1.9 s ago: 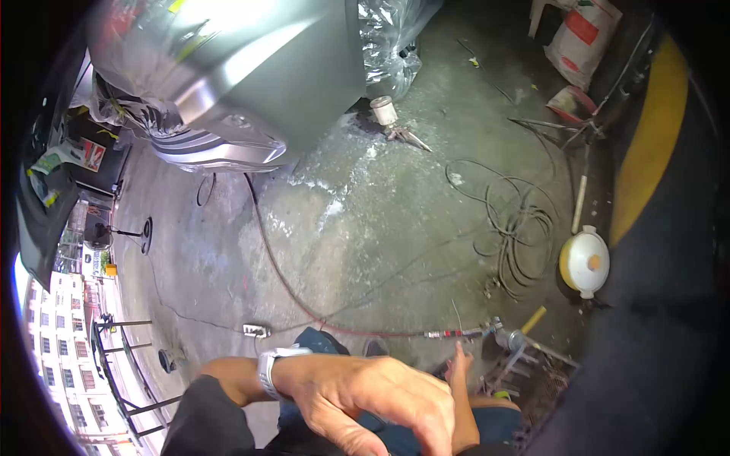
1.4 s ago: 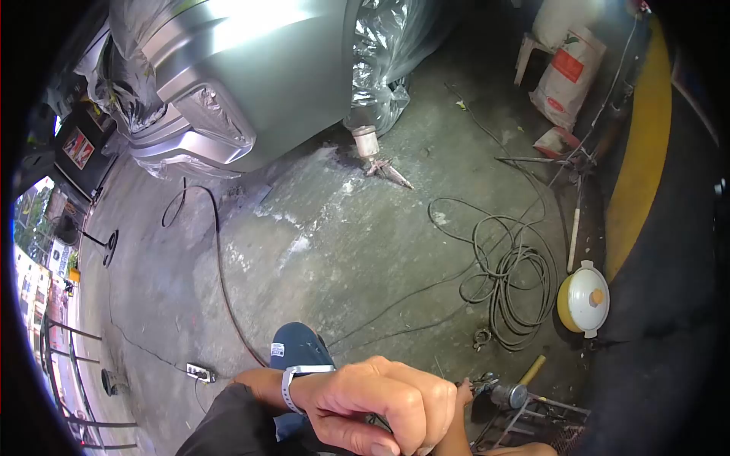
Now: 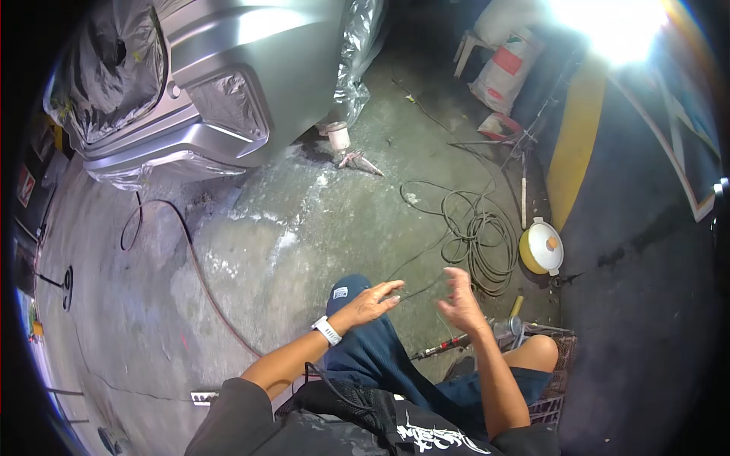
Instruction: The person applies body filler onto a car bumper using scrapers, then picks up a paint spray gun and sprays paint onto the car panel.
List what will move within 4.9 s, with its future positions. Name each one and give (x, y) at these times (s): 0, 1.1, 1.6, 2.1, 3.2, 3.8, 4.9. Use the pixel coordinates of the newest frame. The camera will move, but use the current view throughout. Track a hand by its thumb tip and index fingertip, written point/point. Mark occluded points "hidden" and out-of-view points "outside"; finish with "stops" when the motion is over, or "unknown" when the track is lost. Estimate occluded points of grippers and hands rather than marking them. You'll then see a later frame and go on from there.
spray gun with silver cup, blue knobs and red air hose: (506, 331) (495, 302) (460, 147) (416, 111) (419, 83) (414, 86) (416, 52)
left hand: (397, 296)/(401, 282) (363, 319)/(355, 291) (349, 319)/(342, 294) (348, 121)/(347, 88) (337, 34)/(338, 18) (342, 36)/(332, 32) (534, 72)/(524, 69)
right hand: (437, 296)/(445, 266) (472, 297)/(474, 298) (434, 163)/(437, 162) (387, 135)/(396, 127) (384, 115)/(388, 104) (383, 118)/(386, 110) (405, 77)/(403, 69)

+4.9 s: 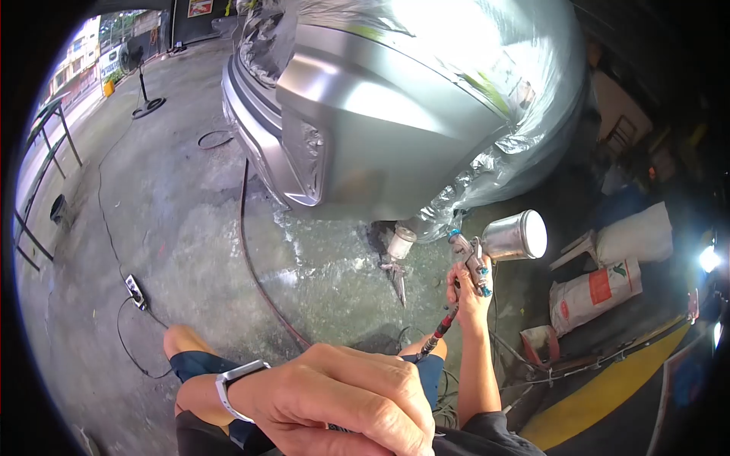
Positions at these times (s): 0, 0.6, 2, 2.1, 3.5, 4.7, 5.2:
spray gun with silver cup, blue knobs and red air hose: (486, 247) (522, 223) (571, 202) (570, 201) (500, 215) (415, 228) (455, 242)
left hand: outside/(426, 448) (323, 350)/(328, 339) (233, 330)/(224, 316) (232, 330)/(223, 317) (235, 326)/(227, 311) (230, 324)/(222, 309) (208, 322)/(202, 310)
right hand: (458, 261)/(466, 250) (496, 232)/(499, 233) (551, 199)/(554, 197) (550, 201)/(553, 196) (465, 242)/(477, 214) (386, 274)/(390, 243) (424, 253)/(435, 246)

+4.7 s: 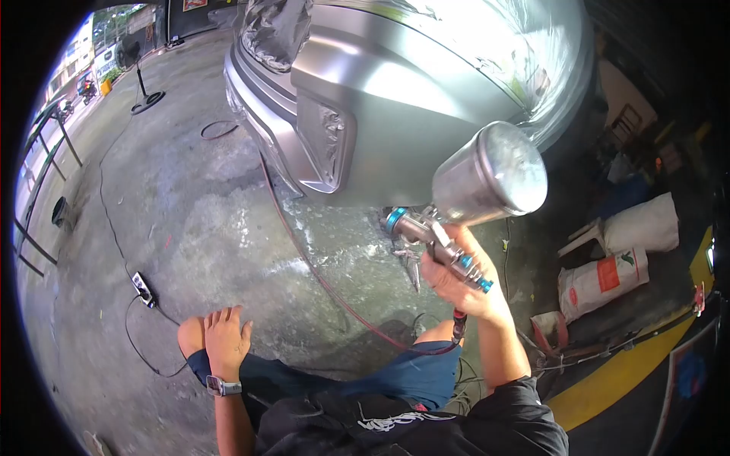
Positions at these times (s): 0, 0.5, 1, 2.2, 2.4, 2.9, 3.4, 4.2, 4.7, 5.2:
spray gun with silver cup, blue knobs and red air hose: (452, 217) (482, 230) (507, 256) (539, 200) (542, 149) (544, 182) (564, 159) (558, 197) (568, 162) (579, 165)
left hand: (247, 320)/(238, 305) (223, 319)/(217, 307) unknown
right hand: (423, 265)/(425, 233) (452, 242)/(462, 234) (478, 245)/(480, 249) (517, 186)/(519, 192) (522, 128)/(524, 140) (527, 168)/(529, 176) (552, 143)/(548, 151) (545, 185)/(545, 193) (559, 156)/(558, 161) (571, 161)/(570, 165)

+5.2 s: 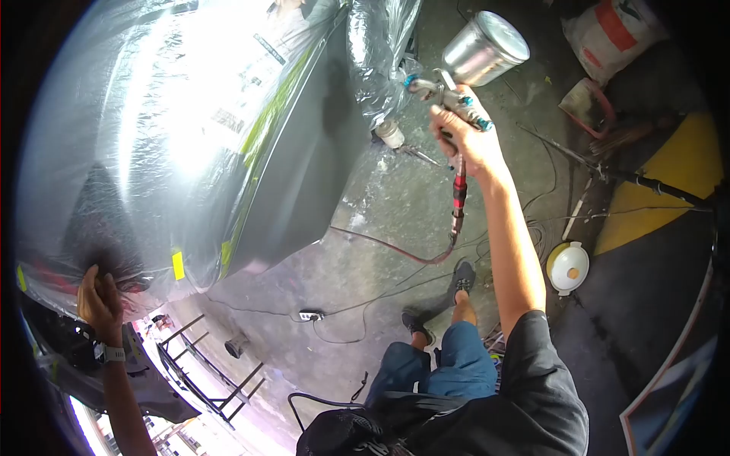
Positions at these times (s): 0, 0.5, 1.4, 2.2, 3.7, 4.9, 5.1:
spray gun with silver cup, blue knobs and red air hose: (455, 82) outside (404, 267) (347, 327) (422, 240) (423, 219) (393, 269)
left hand: (101, 271)/(91, 261) (108, 273)/(95, 263) (104, 267)/(89, 252) (119, 288)/(95, 288) (92, 261)/(78, 248) (83, 264)/(76, 250) (84, 264)/(76, 251)
right hand: (433, 106)/(438, 100) (401, 8)/(407, 5) (375, 291)/(382, 270) (334, 347)/(333, 329) (405, 256)/(411, 243) (407, 237)/(412, 224) (384, 288)/(382, 271)

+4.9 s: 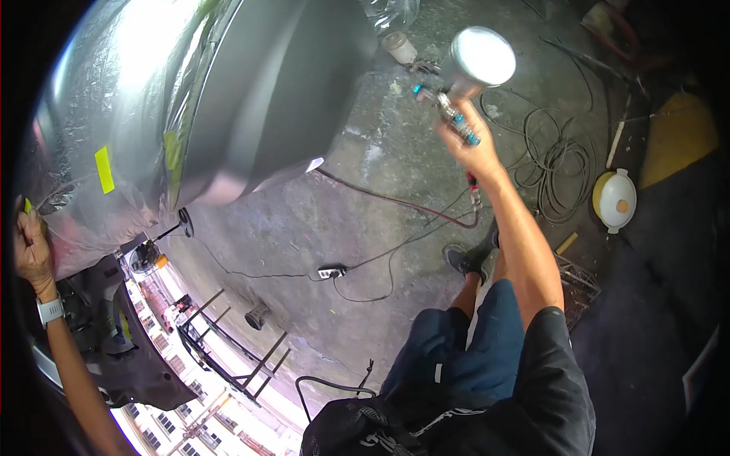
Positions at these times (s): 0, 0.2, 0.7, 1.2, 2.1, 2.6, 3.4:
spray gun with silver cup, blue knobs and red air hose: (457, 91) (423, 172) (444, 115) (464, 72) (473, 60) (429, 146) (407, 176)
right hand: (438, 119)/(442, 99) (413, 202)/(408, 176) (431, 141)/(433, 119) (443, 97)/(446, 85) (451, 75)/(458, 71) (422, 178)/(414, 148) (427, 76)/(425, 71)

